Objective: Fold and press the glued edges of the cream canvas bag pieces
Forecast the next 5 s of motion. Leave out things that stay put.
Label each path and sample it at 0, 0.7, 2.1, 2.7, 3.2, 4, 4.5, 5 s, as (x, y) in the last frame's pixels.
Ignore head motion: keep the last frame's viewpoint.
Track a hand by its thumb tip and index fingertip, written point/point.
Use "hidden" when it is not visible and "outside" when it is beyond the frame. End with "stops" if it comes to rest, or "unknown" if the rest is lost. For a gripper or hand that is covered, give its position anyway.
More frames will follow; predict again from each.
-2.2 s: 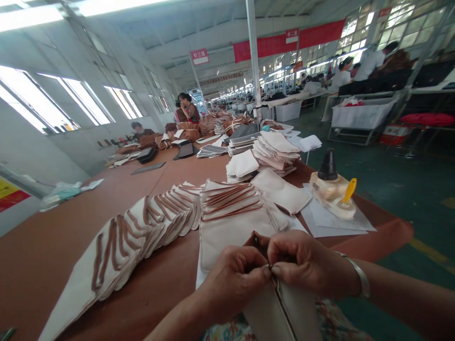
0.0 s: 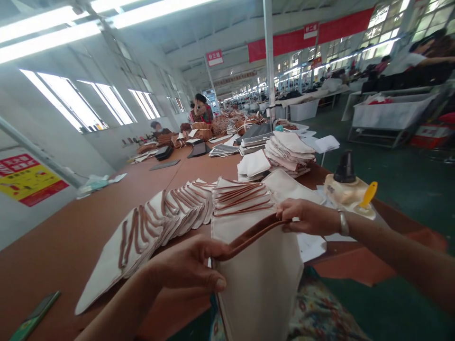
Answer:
cream canvas pouch with brown trim: (295, 295) (294, 298) (302, 307) (309, 307) (265, 265) (253, 163) stops
cream canvas pouch with brown trim: (238, 227) (238, 227) (238, 227) (238, 227) (238, 227) (248, 229) (253, 235) (264, 246)

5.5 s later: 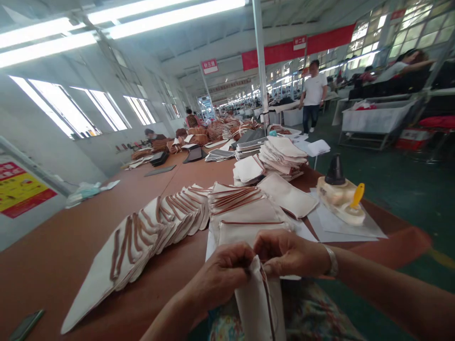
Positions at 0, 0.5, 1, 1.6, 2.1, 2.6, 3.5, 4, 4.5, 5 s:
cream canvas pouch with brown trim: (260, 301) (279, 309) (285, 305) (287, 306) (289, 305) (290, 297) (258, 293) (270, 291) (273, 291) (279, 294)
left hand: (250, 282)/(252, 276) (269, 276)/(265, 275) (266, 268)/(267, 277) (274, 262)/(270, 276) (276, 269)/(269, 280) (253, 278)/(253, 291) (261, 284)/(246, 274) (263, 266)/(264, 273) (265, 264)/(265, 272) (267, 263)/(269, 273)
right hand: (266, 277)/(260, 264) (271, 263)/(280, 274) (268, 270)/(277, 268) (281, 269)/(280, 278) (276, 265)/(288, 277) (286, 243)/(293, 256) (260, 283)/(261, 265) (268, 273)/(275, 263) (274, 257)/(275, 264) (270, 264)/(276, 263)

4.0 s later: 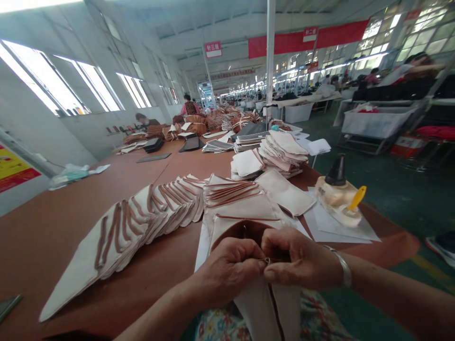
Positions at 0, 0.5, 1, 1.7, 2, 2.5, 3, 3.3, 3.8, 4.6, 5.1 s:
cream canvas pouch with brown trim: (269, 296) (270, 294) (277, 298) (279, 303) (284, 307) (276, 287) (218, 184) (234, 175) (252, 164) stops
cream canvas pouch with brown trim: (235, 227) (235, 227) (235, 227) (235, 227) (235, 227) (235, 227) (235, 227) (250, 239) (253, 240) (261, 306) (261, 301)
left hand: (263, 269)/(264, 277) (265, 266)/(264, 274) (267, 264)/(267, 274) (279, 268)/(271, 278) (281, 278)/(273, 287) (261, 252)/(254, 267) (211, 220)/(206, 202) (247, 217)/(248, 212) (270, 230)/(270, 230) (248, 272)/(244, 281) (249, 256)/(248, 275)
right hand: (270, 279)/(277, 266) (275, 259)/(275, 266) (270, 267)/(277, 265) (293, 279)/(283, 279) (283, 270)/(295, 284) (283, 251)/(280, 250) (237, 158)/(235, 166) unknown

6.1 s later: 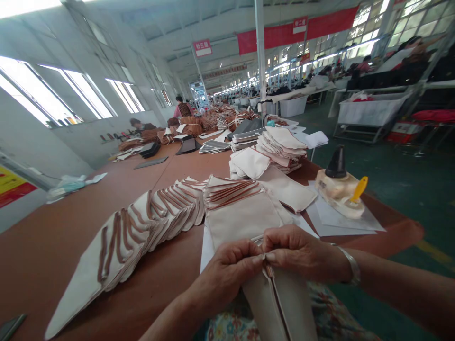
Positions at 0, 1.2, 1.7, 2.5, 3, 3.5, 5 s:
cream canvas pouch with brown trim: (280, 301) (286, 311) (286, 317) (288, 314) (283, 315) (287, 317) (281, 301)
left hand: (267, 260)/(264, 273) (267, 279)/(268, 285) (281, 277)/(269, 286) (280, 281)/(270, 288) (262, 270)/(269, 286) (273, 290)/(270, 291) (280, 283)/(268, 272)
right hand: (267, 261)/(273, 266) (274, 274)/(277, 273) (287, 286)/(285, 290) (289, 273)/(300, 283) (287, 281)/(294, 284) (287, 285)/(296, 288) (278, 273)/(283, 275)

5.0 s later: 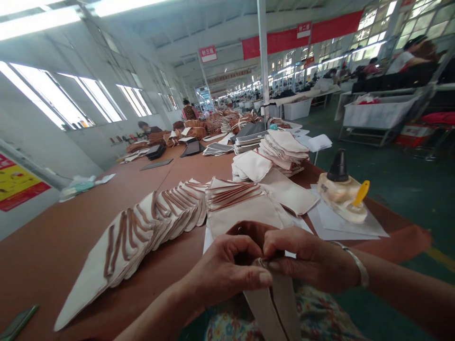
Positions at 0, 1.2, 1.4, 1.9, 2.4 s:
cream canvas pouch with brown trim: (272, 296) (282, 294) (283, 296) stops
left hand: (271, 279)/(262, 270) (269, 268)/(268, 284) (272, 269)/(265, 285) (272, 267)/(269, 280) (269, 250)/(269, 275)
right hand: (270, 269)/(275, 272) (280, 266)/(281, 278) (280, 262)/(283, 272) (275, 271)/(280, 268) (287, 270)/(284, 280)

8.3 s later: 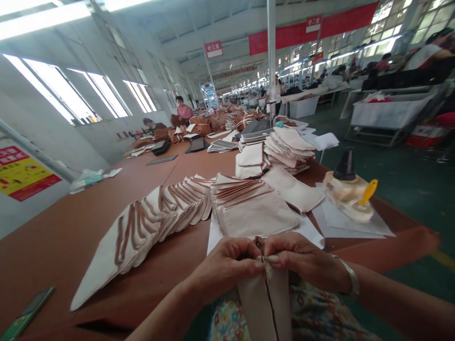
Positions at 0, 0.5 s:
left hand: (269, 269)/(263, 271) (262, 262)/(258, 267)
right hand: (271, 263)/(273, 274) (260, 261)/(269, 260)

